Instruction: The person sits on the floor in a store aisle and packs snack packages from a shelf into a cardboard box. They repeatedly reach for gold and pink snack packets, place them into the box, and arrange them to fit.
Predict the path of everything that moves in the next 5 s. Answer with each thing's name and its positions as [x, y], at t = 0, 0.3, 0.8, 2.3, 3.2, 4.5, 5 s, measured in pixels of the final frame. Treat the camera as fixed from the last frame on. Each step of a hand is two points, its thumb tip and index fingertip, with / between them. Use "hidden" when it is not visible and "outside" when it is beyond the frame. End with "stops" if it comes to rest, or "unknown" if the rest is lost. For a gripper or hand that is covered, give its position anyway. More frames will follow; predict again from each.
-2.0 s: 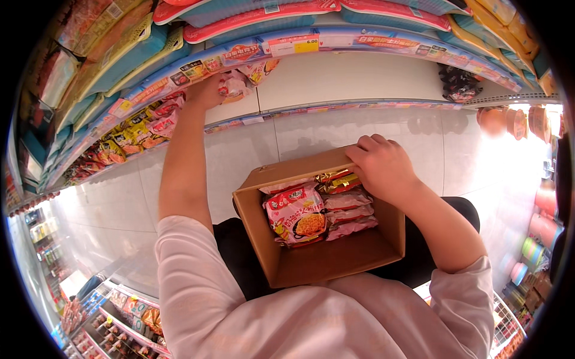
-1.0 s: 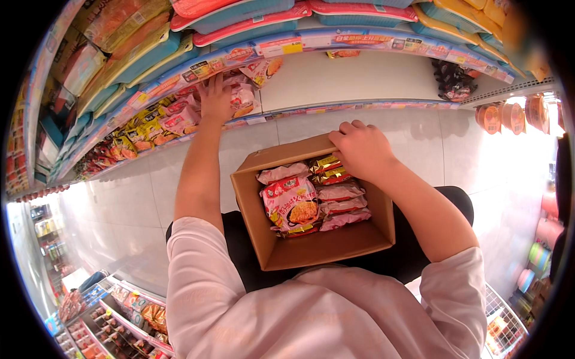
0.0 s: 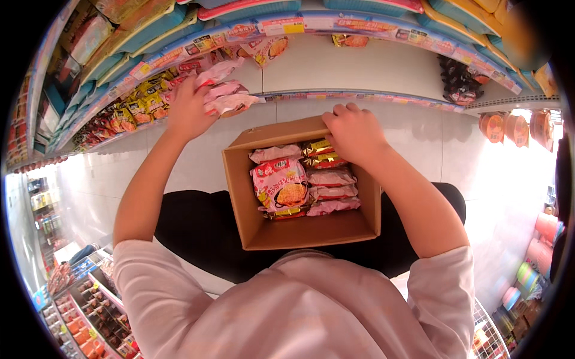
bunch of pink snack packets: [226, 92] [206, 118] [177, 130] [284, 210] [282, 207] stops
pink noodle snack packet: [280, 185] [280, 185] [279, 182] [287, 170] [290, 159] [288, 179] [278, 178]
left hand: [213, 112]/[207, 87] [199, 151]/[177, 117] [195, 162]/[137, 132] [272, 205]/[281, 189] [273, 189]/[276, 176] [275, 190]/[281, 169] [269, 162]/[269, 138]
right hand: [335, 136]/[335, 124] [306, 174]/[298, 158] [290, 181]/[304, 145] [302, 180]/[308, 172] [312, 150]/[298, 167] [293, 169]/[295, 163] [308, 165]/[313, 161]

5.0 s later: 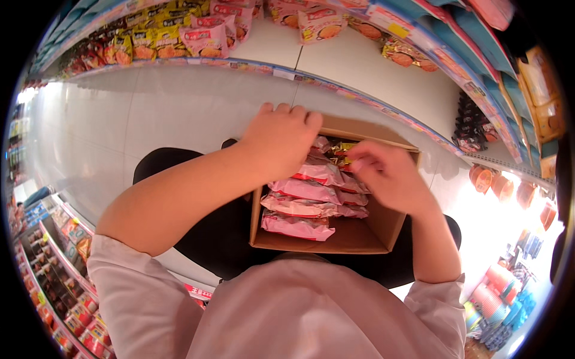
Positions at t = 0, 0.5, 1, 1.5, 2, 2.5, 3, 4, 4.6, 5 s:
open cardboard box: [334, 188] [334, 175] [327, 170] [320, 173] [320, 184] [335, 189] [341, 173] stops
pink snack packet: [287, 13] [287, 13] [287, 13] [286, 0] [289, 11] [336, 47] [388, 189] [386, 218] [383, 170] [375, 173]
pale pink snack packet: [321, 25] [321, 25] [325, 29] [294, 22] [288, 29] [338, 88] [386, 228] [372, 243] [406, 227] [384, 225]
left hand: [298, 147]/[307, 121] [299, 168]/[311, 147] [300, 195]/[299, 174] [286, 162]/[288, 153] [282, 155]/[305, 134] [286, 142]/[287, 130] [335, 163]/[359, 135] [345, 225]/[393, 198] [319, 165]/[354, 143] [318, 172]/[342, 157]
right hand: [353, 167]/[352, 162] [336, 64]/[338, 54] [332, 25]/[326, 3] [302, 26]/[299, 12] [296, 34]/[301, 9] [371, 101]/[373, 59] [407, 216]/[412, 183] [404, 240]/[414, 230] [425, 235]/[438, 221] [410, 236]/[416, 223]

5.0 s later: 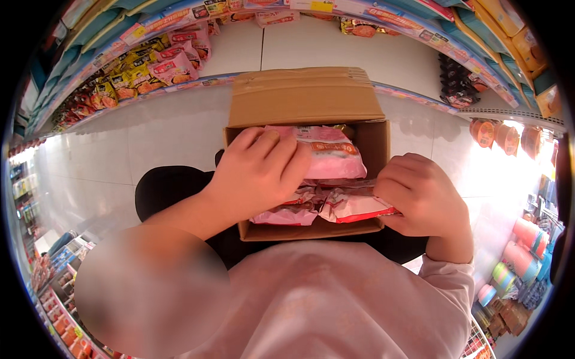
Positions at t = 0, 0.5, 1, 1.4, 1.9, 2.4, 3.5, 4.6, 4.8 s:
open cardboard box: [307, 160] [307, 160] [307, 160] [307, 160] [307, 160] [307, 160] [304, 174] stops
pink snack packet: [323, 154] [290, 143] [294, 145] [299, 145] [291, 144] [283, 147] stops
pale pink snack packet: [355, 203] [339, 217] [330, 213] [333, 221] [328, 212] [329, 211] [344, 209] stops
pale pink snack packet: [277, 17] [277, 17] [277, 17] [277, 17] [277, 17] [277, 17] [277, 17] [259, 65] [277, 69]
left hand: [280, 165]/[295, 146] [256, 158]/[263, 145] [264, 159]/[271, 133] [276, 157]/[283, 135] [265, 156]/[277, 139] [274, 145]/[281, 123] [244, 26]/[241, 23] [239, 75]/[242, 64] [244, 84]/[238, 65]
right hand: [389, 209]/[388, 196] [373, 217]/[370, 206] [359, 221]/[352, 212] [368, 229]/[354, 216] [339, 218]/[334, 202] [335, 211]/[331, 193] [346, 131]/[354, 122] [340, 126]/[353, 119] [336, 125]/[345, 96]

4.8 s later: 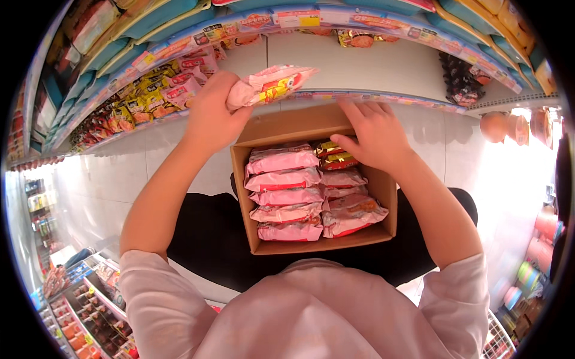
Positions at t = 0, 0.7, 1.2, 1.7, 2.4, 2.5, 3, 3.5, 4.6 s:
open cardboard box: [314, 184] [317, 179] [314, 185] [314, 186] [319, 168] [322, 166] [323, 164] [318, 172] [318, 181]
pale pink snack packet: [271, 86] [361, 188] [336, 204] [352, 201] stops
pair of pale pink snack packets: hidden hidden hidden hidden [270, 30] [270, 30] [273, 29] [255, 47] [303, 128]
left hand: [246, 104]/[238, 87] [286, 176]/[310, 146] [282, 141]/[287, 123] [285, 124]/[285, 124] [258, 29]/[257, 15] [258, 25]/[257, 10] [273, 22]/[272, 6] [265, 28]/[265, 14] [291, 164]/[287, 114]
right hand: [338, 136]/[344, 106] [395, 189]/[387, 172] [353, 199]/[345, 190] [343, 198]/[333, 178] [352, 154]/[357, 142] [354, 155]/[355, 140] [356, 155]/[358, 137] [346, 151]/[354, 141] [332, 153]/[361, 70]

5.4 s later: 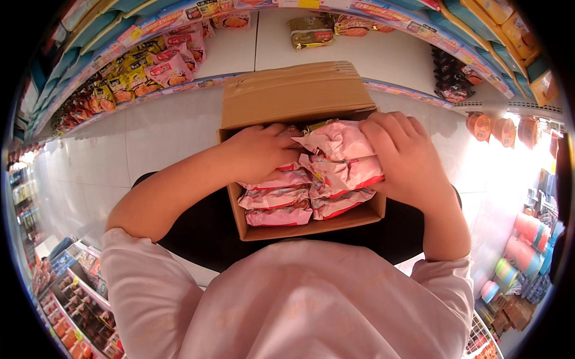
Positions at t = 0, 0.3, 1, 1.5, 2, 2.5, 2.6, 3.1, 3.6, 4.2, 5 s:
open cardboard box: [302, 160] [302, 160] [302, 160] [302, 172] [315, 162] [316, 161] [317, 161] [302, 164] [302, 158] [326, 169] [309, 162]
pair of pale pink snack packets: [341, 157] [331, 152] [323, 158] [332, 150] stops
gold snack packet: [311, 32] [311, 32] [311, 32] [311, 32] [312, 36] hidden hidden hidden hidden hidden [322, 61]
left hand: [278, 175]/[293, 159] [269, 171]/[286, 162] [294, 140]/[306, 119] [311, 108]/[307, 107] [306, 66]/[304, 54] [307, 33]/[305, 18] [308, 31]/[306, 15] [244, 18]/[237, 6] [230, 10]/[221, 1] [348, 43]/[341, 32] [276, 75]/[265, 63]
right hand: [376, 167]/[364, 129] [361, 158]/[345, 132] [335, 151]/[331, 126] [333, 118]/[343, 113] [328, 124]/[339, 114] [330, 121]/[340, 112] [330, 120]/[340, 111] [328, 118]/[338, 109] [327, 119]/[340, 110] [317, 121]/[327, 112] [330, 107]/[336, 97]

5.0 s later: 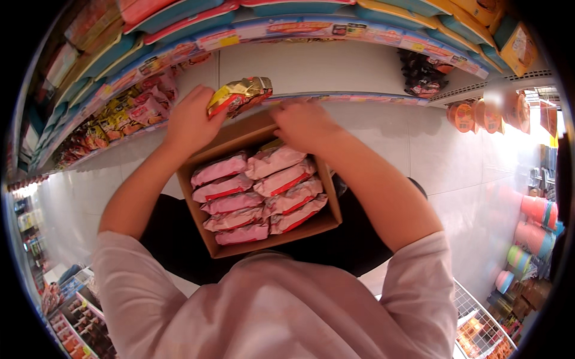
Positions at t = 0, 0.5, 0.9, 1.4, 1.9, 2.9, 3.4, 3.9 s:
pair of pale pink snack packets: [280, 170] [268, 181] [273, 185] [270, 181] stops
gold snack packet: [240, 95] [225, 159] [260, 158] [262, 151] [250, 152] stops
left hand: [222, 111]/[211, 102] [219, 169]/[212, 147] [257, 170]/[256, 148] [268, 159]/[268, 144] [218, 159]/[218, 135] [224, 160]/[226, 151] [225, 155]/[227, 145] [226, 153]/[226, 147]
right hand: [278, 130]/[283, 119] [280, 185]/[278, 161] [294, 192]/[302, 185] [291, 157]/[291, 152] [300, 156]/[299, 149] [315, 134]/[319, 137] outside outside

